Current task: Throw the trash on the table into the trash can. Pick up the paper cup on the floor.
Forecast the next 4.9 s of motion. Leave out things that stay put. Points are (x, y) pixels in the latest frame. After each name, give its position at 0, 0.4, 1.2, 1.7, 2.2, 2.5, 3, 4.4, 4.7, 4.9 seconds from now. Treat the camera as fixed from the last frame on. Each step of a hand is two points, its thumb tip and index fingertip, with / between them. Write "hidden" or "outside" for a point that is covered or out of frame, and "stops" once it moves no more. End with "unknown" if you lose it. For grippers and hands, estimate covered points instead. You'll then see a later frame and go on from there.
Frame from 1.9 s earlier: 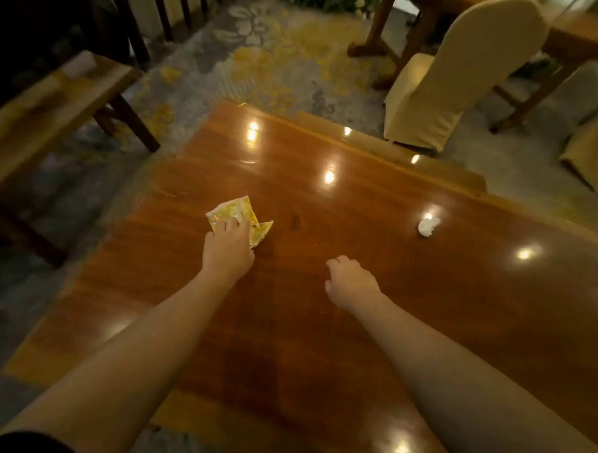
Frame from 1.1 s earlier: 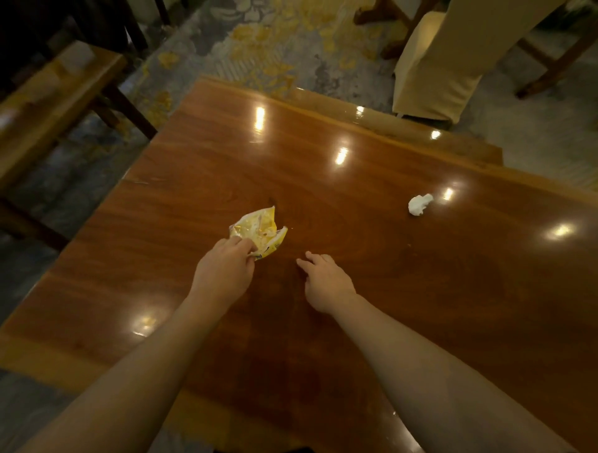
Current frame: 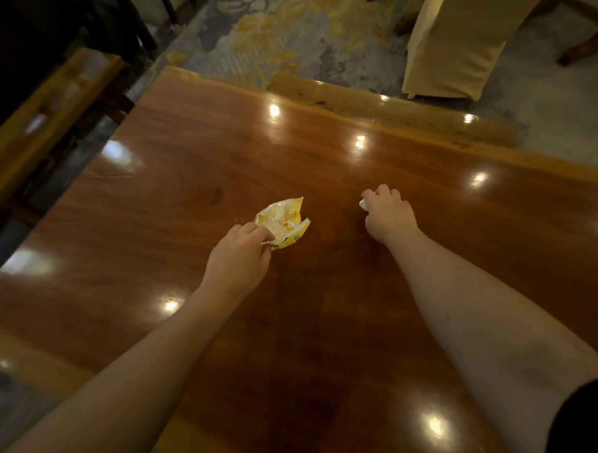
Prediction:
yellow and white wrapper: (283, 223) (273, 234) (222, 381) outside outside outside outside outside stops
crumpled white tissue: (363, 204) (353, 230) outside outside hidden outside outside hidden hidden hidden
left hand: (266, 247)/(271, 239) (249, 258)/(254, 250) (151, 448)/(167, 430) outside outside outside outside outside outside unknown
right hand: (374, 215)/(368, 193) (358, 233)/(356, 220) outside outside unknown

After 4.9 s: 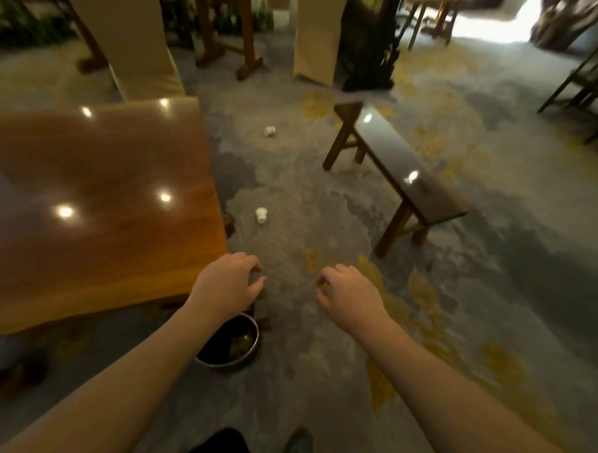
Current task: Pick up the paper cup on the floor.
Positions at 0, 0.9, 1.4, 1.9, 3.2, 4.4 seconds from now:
white paper cup with red print: (262, 215) (262, 215) (262, 215) (262, 215) (264, 213) (285, 54)
left hand: (267, 276)/(263, 268) (269, 122)/(264, 122) (268, 117)/(264, 119) (276, 140)/(272, 143) (269, 212)/(258, 214) (295, 49)/(281, 55)
right hand: (317, 287)/(322, 284) (310, 127)/(313, 127) (294, 115)/(295, 116) (297, 138)/(298, 141) (295, 222)/(288, 217) (311, 52)/(311, 55)

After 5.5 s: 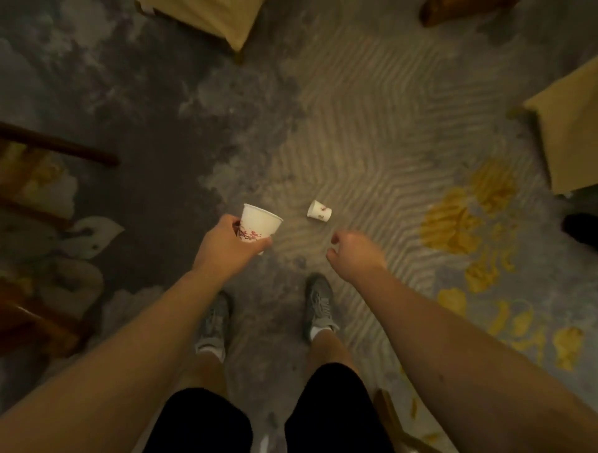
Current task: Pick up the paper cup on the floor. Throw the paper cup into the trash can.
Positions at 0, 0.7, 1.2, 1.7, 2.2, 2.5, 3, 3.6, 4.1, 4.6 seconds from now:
white paper cup with red print: (258, 225) (264, 226) (247, 226) (135, 230) hidden hidden hidden hidden hidden outside
white paper cup with red print: (320, 211) (315, 209) (300, 217) (227, 195) outside hidden hidden hidden hidden outside
left hand: (273, 240)/(245, 225) (273, 234)/(256, 227) (257, 235)/(239, 228) (161, 242)/(116, 234) unknown
right hand: (330, 247)/(336, 242) (309, 220)/(321, 205) (295, 228)/(305, 208) (224, 221)/(225, 179) unknown

